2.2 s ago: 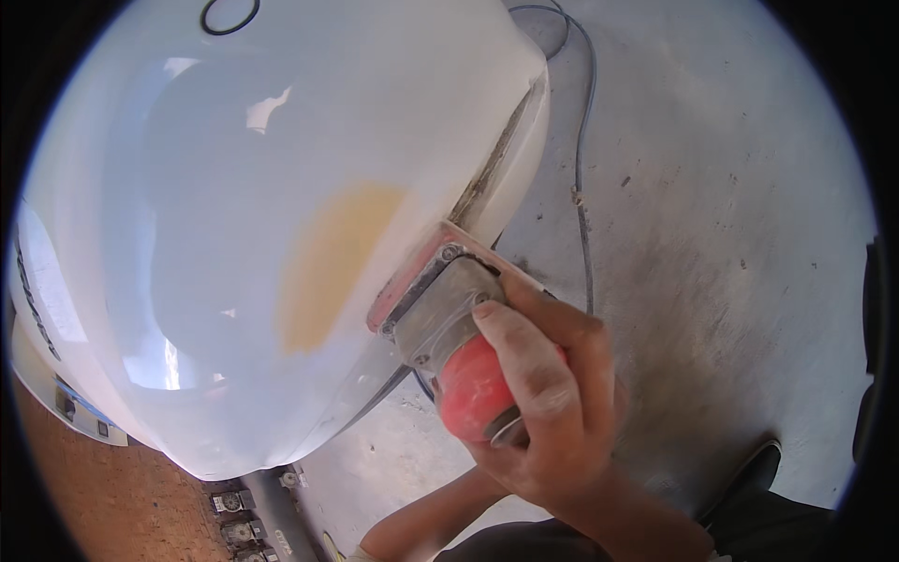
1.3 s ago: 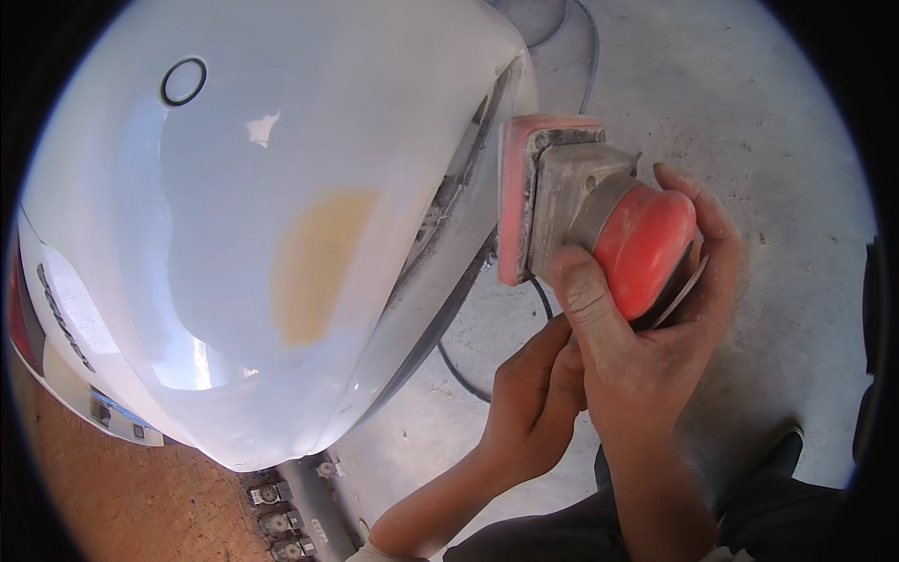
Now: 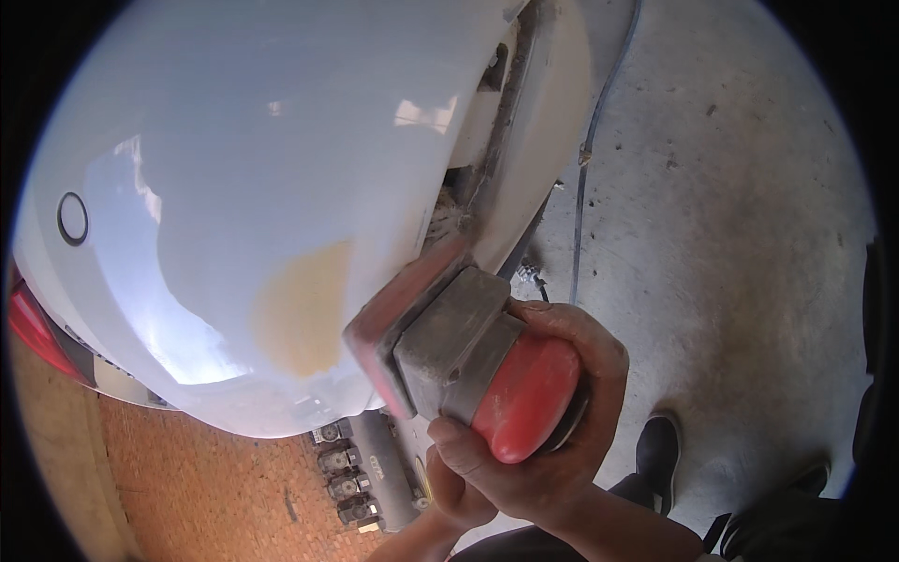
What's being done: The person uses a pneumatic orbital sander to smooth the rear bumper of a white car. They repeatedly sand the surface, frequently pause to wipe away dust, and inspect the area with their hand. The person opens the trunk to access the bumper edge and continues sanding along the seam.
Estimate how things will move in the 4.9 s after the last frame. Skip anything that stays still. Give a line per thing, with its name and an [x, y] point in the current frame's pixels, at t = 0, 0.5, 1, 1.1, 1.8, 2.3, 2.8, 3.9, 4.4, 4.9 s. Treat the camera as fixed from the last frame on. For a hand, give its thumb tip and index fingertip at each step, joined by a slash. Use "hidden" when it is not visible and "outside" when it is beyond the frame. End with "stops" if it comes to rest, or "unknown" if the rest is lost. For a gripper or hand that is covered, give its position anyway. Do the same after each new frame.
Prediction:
red and grey pneumatic sander: [461, 348] [478, 393] [464, 399] [470, 393] [470, 404] [465, 403] [464, 350] [716, 193] [630, 260] [587, 183]
left hand: [487, 453]/[496, 412] [422, 528]/[418, 470] [230, 439]/[143, 383] [231, 441]/[143, 387] [230, 446]/[145, 378] [220, 447]/[138, 383] [201, 436]/[124, 385] [177, 414]/[95, 367] [165, 419]/[78, 386] [167, 433]/[85, 404]
right hand: [428, 443]/[527, 340] [491, 454]/[508, 330] [505, 378]/[462, 344] [513, 375]/[471, 339] [513, 376]/[472, 343] [498, 387]/[465, 349] [483, 380]/[479, 304] [767, 194]/[706, 189] [636, 276]/[645, 240] [595, 236]/[603, 169]

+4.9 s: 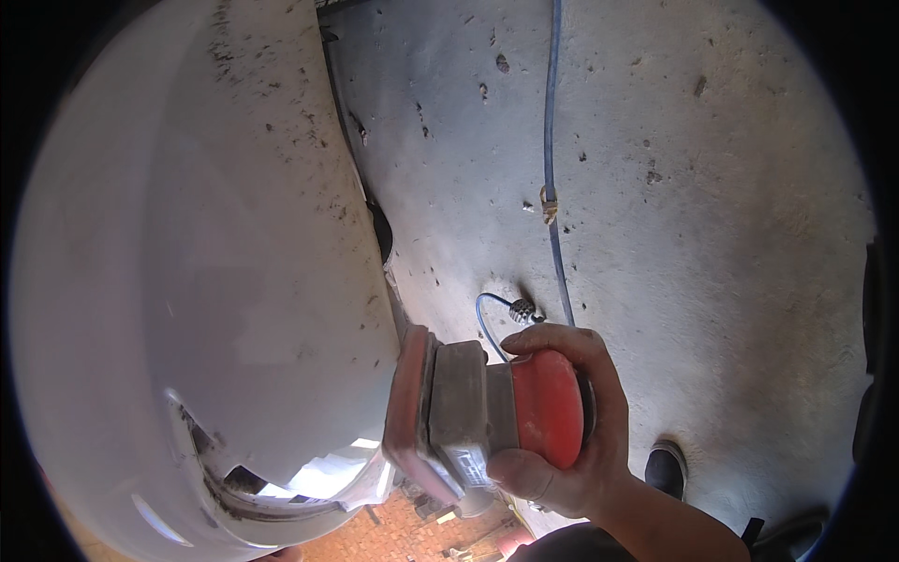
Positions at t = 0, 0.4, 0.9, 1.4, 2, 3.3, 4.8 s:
red and grey pneumatic sander: [475, 417] [474, 436] [525, 267] [511, 331] [727, 154] [420, 491] [399, 485]
left hand: [252, 558]/[194, 557] outside/[194, 561] [245, 551]/[193, 551] [253, 552]/[191, 544] [276, 536]/[204, 543] [307, 506]/[260, 490] [300, 513]/[231, 472]
right hand: [466, 503]/[510, 366] [483, 477]/[513, 330] [601, 274]/[538, 196] [566, 376]/[543, 251] [845, 261]/[746, 109] [434, 502]/[438, 433] [400, 501]/[435, 473]

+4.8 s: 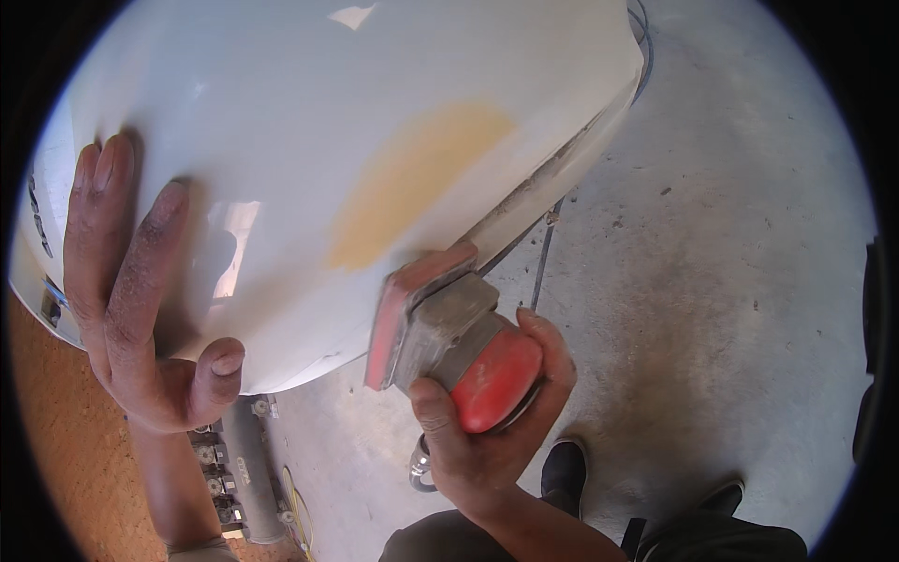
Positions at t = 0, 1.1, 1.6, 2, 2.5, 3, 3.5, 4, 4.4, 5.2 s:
red and grey pneumatic sander: [449, 337] hidden [630, 116] [549, 177] [572, 214] [589, 172] [573, 194] [612, 136] [630, 124] [650, 49]
left hand: [230, 341]/[169, 180] [568, 244]/[616, 165] [523, 374]/[503, 292] [622, 399]/[522, 255] [615, 397]/[537, 290] [627, 393]/[560, 291] [636, 374]/[585, 256] [654, 346]/[624, 236] [672, 337]/[651, 215] [749, 237]/[727, 40]
right hand: [412, 379]/[550, 302] [776, 143]/[792, 142] [545, 174]/[810, 111] [442, 241]/[785, 185] [494, 273]/[765, 248] [502, 259]/[771, 229] [505, 277]/[751, 243] [518, 259]/[738, 211] [530, 193]/[773, 145] unknown

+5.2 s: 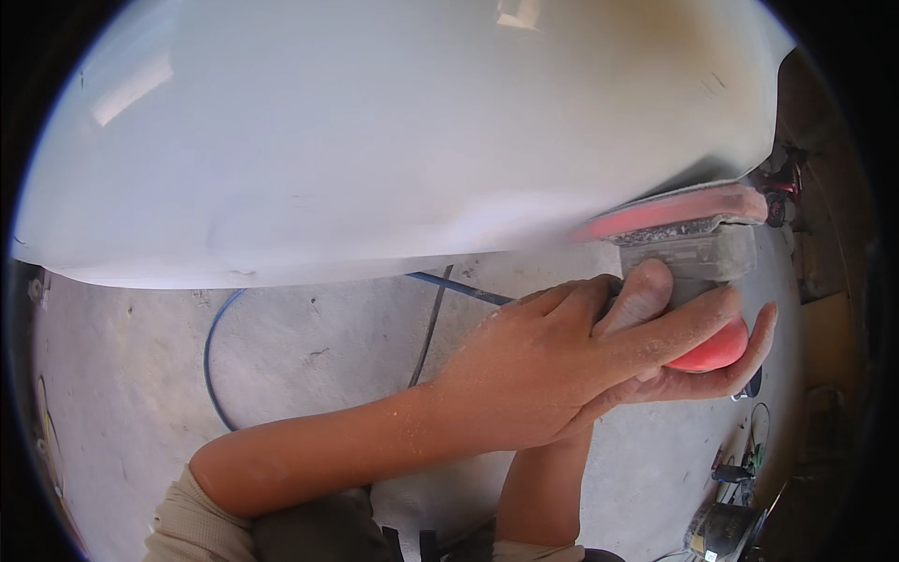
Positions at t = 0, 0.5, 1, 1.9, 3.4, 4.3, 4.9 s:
red and grey pneumatic sander: [685, 264] [682, 261] [686, 249] [677, 260] [666, 350] [612, 336] [456, 298]
left hand: [644, 370]/[726, 301] [643, 369]/[716, 292] [609, 360]/[695, 299] [642, 362]/[714, 295] [451, 264]/[539, 217] [467, 356]/[517, 299] [412, 360]/[427, 337]
right hand: [652, 261]/[763, 312] [625, 234]/[746, 288] [641, 258]/[757, 317] [633, 256]/[761, 325] [665, 351]/[696, 373] [579, 342]/[641, 349] [435, 343]/[564, 304]

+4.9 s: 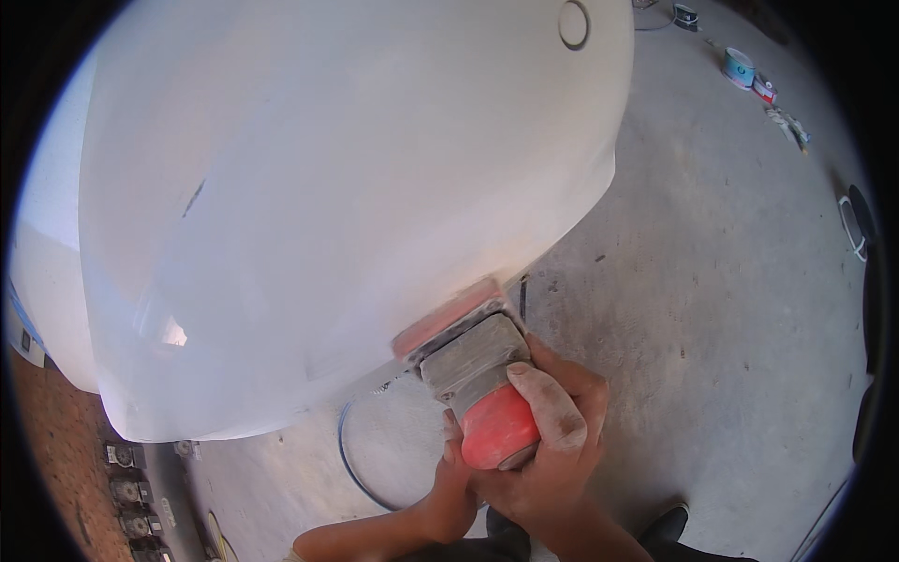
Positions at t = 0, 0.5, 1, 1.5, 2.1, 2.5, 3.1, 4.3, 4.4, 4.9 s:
red and grey pneumatic sander: [472, 368] [519, 333] [532, 311] [561, 291] [662, 295] [639, 325] [528, 337] [633, 317] [652, 307] [277, 415]
left hand: [465, 430]/[492, 395] [505, 415]/[526, 371] [511, 382]/[564, 342] [517, 360]/[582, 329] [505, 358]/[516, 272] [468, 335]/[519, 255] [347, 379]/[390, 317] [428, 384]/[464, 300] [418, 369]/[426, 246] [187, 413]/[163, 319]
right hand: [455, 422]/[524, 359] [499, 388]/[570, 320] [519, 373]/[586, 307] [522, 352]/[612, 283] [634, 322]/[708, 291] [605, 356]/[698, 315] [490, 381]/[574, 328] [591, 349]/[706, 318] [612, 345]/[722, 311] [397, 494]/[188, 385]

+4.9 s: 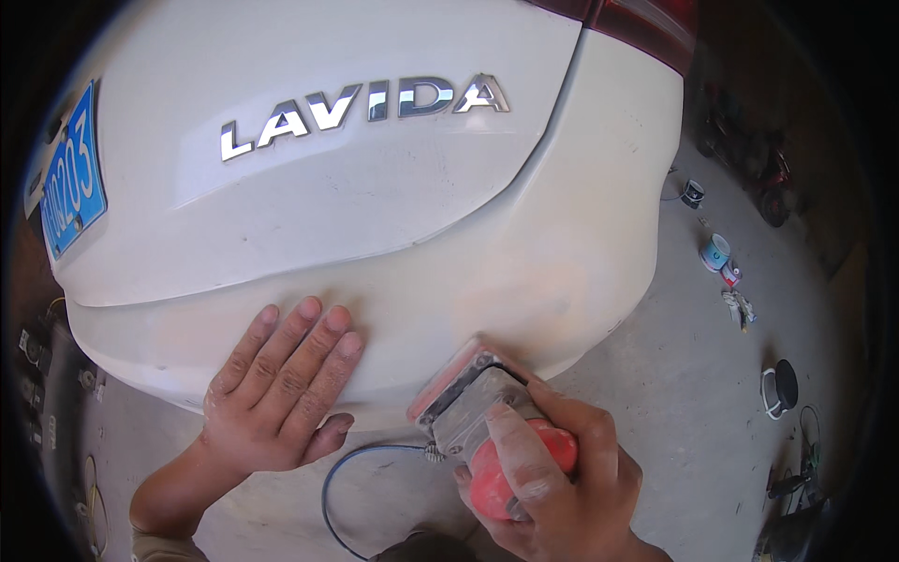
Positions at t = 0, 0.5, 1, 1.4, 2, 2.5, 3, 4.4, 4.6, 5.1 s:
red and grey pneumatic sander: [485, 421] [481, 428] [538, 356] [567, 322] [558, 348] [562, 382] [598, 361] [534, 363] [562, 343] [603, 457]
left hand: [342, 407]/[353, 334] [340, 420]/[341, 347] [344, 422]/[347, 344] [342, 432]/[344, 351] [343, 421]/[347, 351] [340, 423]/[344, 352] [343, 428]/[347, 357] [350, 436]/[333, 350] [388, 440]/[379, 351] [571, 361]/[597, 278]
right hand: [500, 468]/[529, 404] [489, 455]/[484, 401] [526, 418]/[586, 320] [531, 385]/[609, 286] [556, 374]/[613, 282] [526, 429]/[601, 352] [540, 406]/[630, 325] [542, 416]/[561, 319] [573, 400]/[596, 299] [592, 486]/[618, 441]

